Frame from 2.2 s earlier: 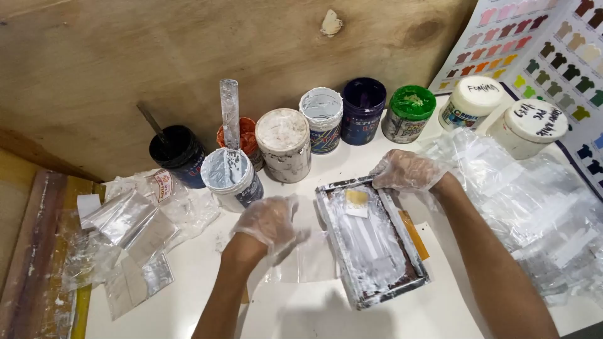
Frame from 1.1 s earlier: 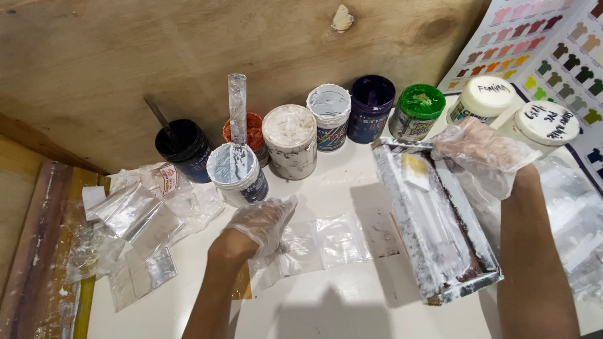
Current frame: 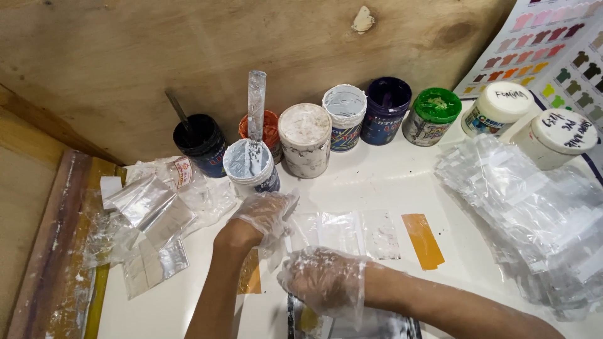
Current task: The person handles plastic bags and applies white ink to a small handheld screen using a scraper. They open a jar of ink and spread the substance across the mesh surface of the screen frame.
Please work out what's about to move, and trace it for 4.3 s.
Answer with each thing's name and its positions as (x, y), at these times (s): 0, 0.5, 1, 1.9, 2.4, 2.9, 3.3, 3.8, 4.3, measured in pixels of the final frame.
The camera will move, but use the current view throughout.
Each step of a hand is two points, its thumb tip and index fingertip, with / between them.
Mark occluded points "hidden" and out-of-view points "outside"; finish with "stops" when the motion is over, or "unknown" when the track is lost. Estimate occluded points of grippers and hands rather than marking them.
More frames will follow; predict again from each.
small ink-covered screen frame: (363, 326) (351, 306) stops
small yellow and white scraper: (311, 322) (311, 308) stops
clear plastic bag strip with white print: (339, 235) (300, 240) (302, 233) (349, 158) (366, 170) (365, 177) (374, 180) (469, 177) (548, 213)
left hand: (289, 225)/(292, 200) (285, 220)/(282, 209) (281, 200)/(280, 192) (331, 203)/(310, 158) (362, 222)/(359, 189) (353, 254)/(371, 225) (361, 258)/(373, 228) (471, 245)/(473, 242) outside/(563, 259)
right hand: (304, 293)/(310, 301) (307, 223)/(302, 229) (316, 211)/(314, 213) (377, 136)/(376, 135) (411, 97)/(370, 115) (388, 128)/(383, 121) (385, 143)/(384, 128) (485, 95)/(484, 79) (519, 150)/(525, 142)

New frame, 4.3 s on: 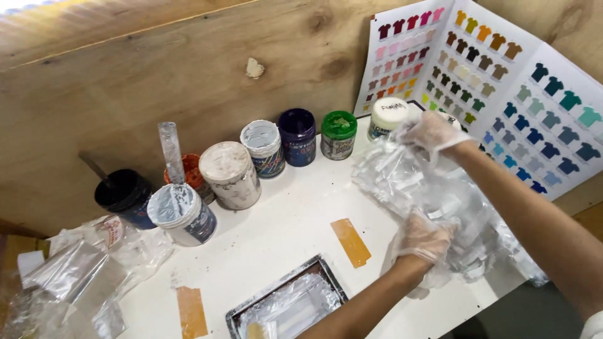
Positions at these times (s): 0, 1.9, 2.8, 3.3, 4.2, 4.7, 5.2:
small ink-covered screen frame: (290, 309) (287, 292) (272, 290) stops
clear plastic bag strip: hidden hidden hidden (84, 279) (88, 272) (82, 262) (47, 248)
shiny folded plastic bags: (71, 275) (71, 275) (71, 275) (67, 266) (64, 274) (61, 276) outside
left hand: (462, 220)/(439, 217) (247, 269)/(256, 260) (157, 276)/(119, 271) (52, 332)/(63, 302) (72, 298)/(64, 303) (58, 295)/(48, 293) outside
right hand: (397, 140)/(401, 133) (296, 253)/(304, 250) (146, 200)/(152, 197) (163, 297)/(104, 277) (78, 272)/(88, 263) (109, 264)/(96, 235) (42, 202)/(51, 220)

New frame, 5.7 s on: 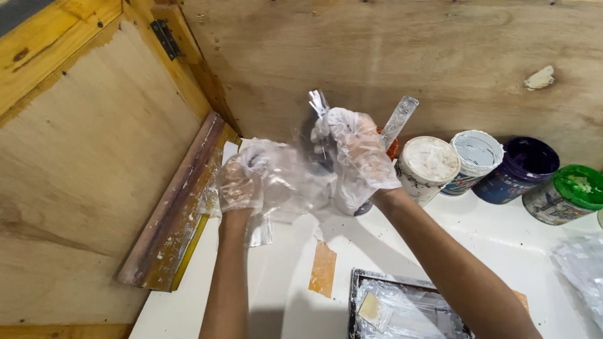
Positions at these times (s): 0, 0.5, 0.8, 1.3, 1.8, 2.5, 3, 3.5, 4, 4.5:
clear plastic bag strip: (297, 179) (339, 176) (383, 212) (403, 239) (419, 224) (447, 225) (436, 234) (443, 237) (451, 238) (435, 241)
shiny folded plastic bags: (259, 169) (261, 162) (265, 170) (267, 183) (267, 183) (255, 176) (260, 176) (275, 181) stops
left hand: (268, 161)/(262, 148) (268, 174)/(246, 137) (277, 179)/(275, 158) (358, 290)/(354, 250) (305, 222)/(316, 214) (260, 178)/(240, 162) (288, 193)/(276, 192) (389, 219)/(393, 214) (392, 228)/(404, 211) (377, 238)/(381, 208)
right hand: (319, 112)/(320, 132) (422, 135)/(414, 153) (468, 196)/(458, 197) (480, 194)/(469, 192) (531, 182)/(530, 184) (502, 203)/(488, 217) (480, 205)/(484, 215) (482, 213)/(477, 234) (491, 234)/(475, 216) (503, 281)/(475, 265)

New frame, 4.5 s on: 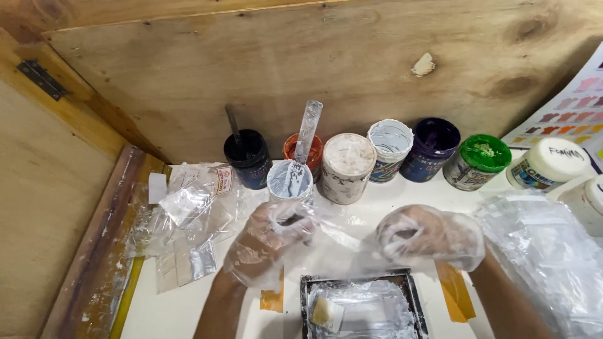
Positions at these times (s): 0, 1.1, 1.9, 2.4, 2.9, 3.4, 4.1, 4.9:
clear plastic bag strip: (347, 235) (344, 249) (349, 245) (335, 248) (334, 245) (346, 243) stops
open white ink jar with spatula: (290, 186) (290, 186) (290, 186) (290, 187) (272, 180) stops
left hand: (295, 245)/(295, 214) (292, 251)/(289, 257) (283, 250)/(282, 244) (310, 203)/(255, 160) (298, 192)/(235, 160) (306, 234)/(285, 211) (292, 251)/(281, 219) (297, 253)/(282, 218)
right hand: (404, 261)/(385, 250) (401, 238)/(404, 238) (402, 235)/(407, 213) (361, 245)/(359, 227) (365, 245)/(361, 226) (387, 240)/(384, 223) (402, 258)/(389, 216) (370, 276)/(375, 278)

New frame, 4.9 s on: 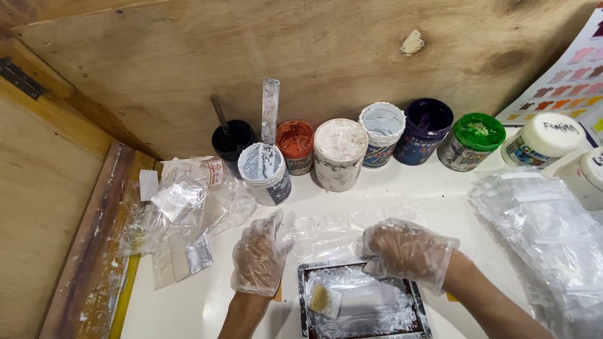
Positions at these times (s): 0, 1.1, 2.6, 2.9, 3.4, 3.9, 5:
small ink-covered screen frame: (363, 299) (320, 249) (355, 304) (355, 309) (355, 309) (355, 309) (374, 283)
small yellow and white scraper: (325, 300) (296, 211) (354, 277) (353, 283) (353, 283) (353, 283) (378, 236)
clear plastic bag strip: (339, 234) hidden (337, 232) (348, 230) (351, 236) (352, 236) (370, 240)
left hand: (294, 243)/(277, 209) (272, 232)/(269, 220) (328, 279)/(322, 260) (334, 290)/(308, 292) (293, 222)/(289, 226) (292, 224)/(287, 206) (312, 294)/(305, 230)
right hand: (367, 263)/(372, 264) (368, 223)/(370, 233) (375, 206)/(368, 206) (401, 206)/(393, 192) (415, 218)/(416, 215) (417, 205)/(411, 200) (398, 235)/(409, 220)

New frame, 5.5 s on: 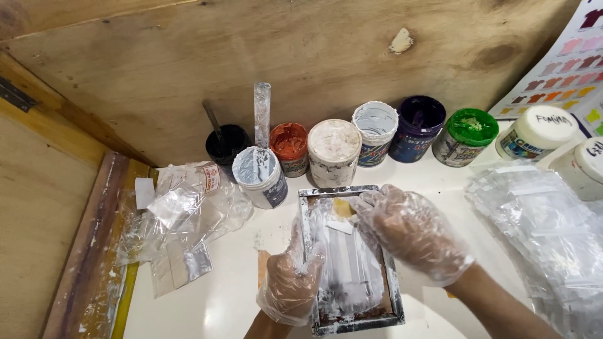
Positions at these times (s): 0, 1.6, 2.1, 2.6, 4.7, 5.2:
small ink-covered screen frame: (350, 258) (311, 251) (315, 255) (239, 268) (367, 224) (383, 212)
small yellow and white scraper: (341, 215) (369, 206) (375, 208) (365, 205) (387, 180) (401, 168)
clear plastic bag strip: (366, 240) (366, 240) (366, 240) (366, 240) (366, 240) (311, 251)
left hand: (314, 238)/(284, 241) (268, 255)/(253, 225) (275, 257)/(271, 223) (213, 255)/(218, 246) (294, 221)/(281, 194) (264, 228)/(263, 240)
right hand: (377, 216)/(372, 211) (374, 205)/(376, 216) (377, 207)/(379, 218) (378, 207)/(366, 195) (392, 171)/(368, 178) (413, 159)/(403, 163)

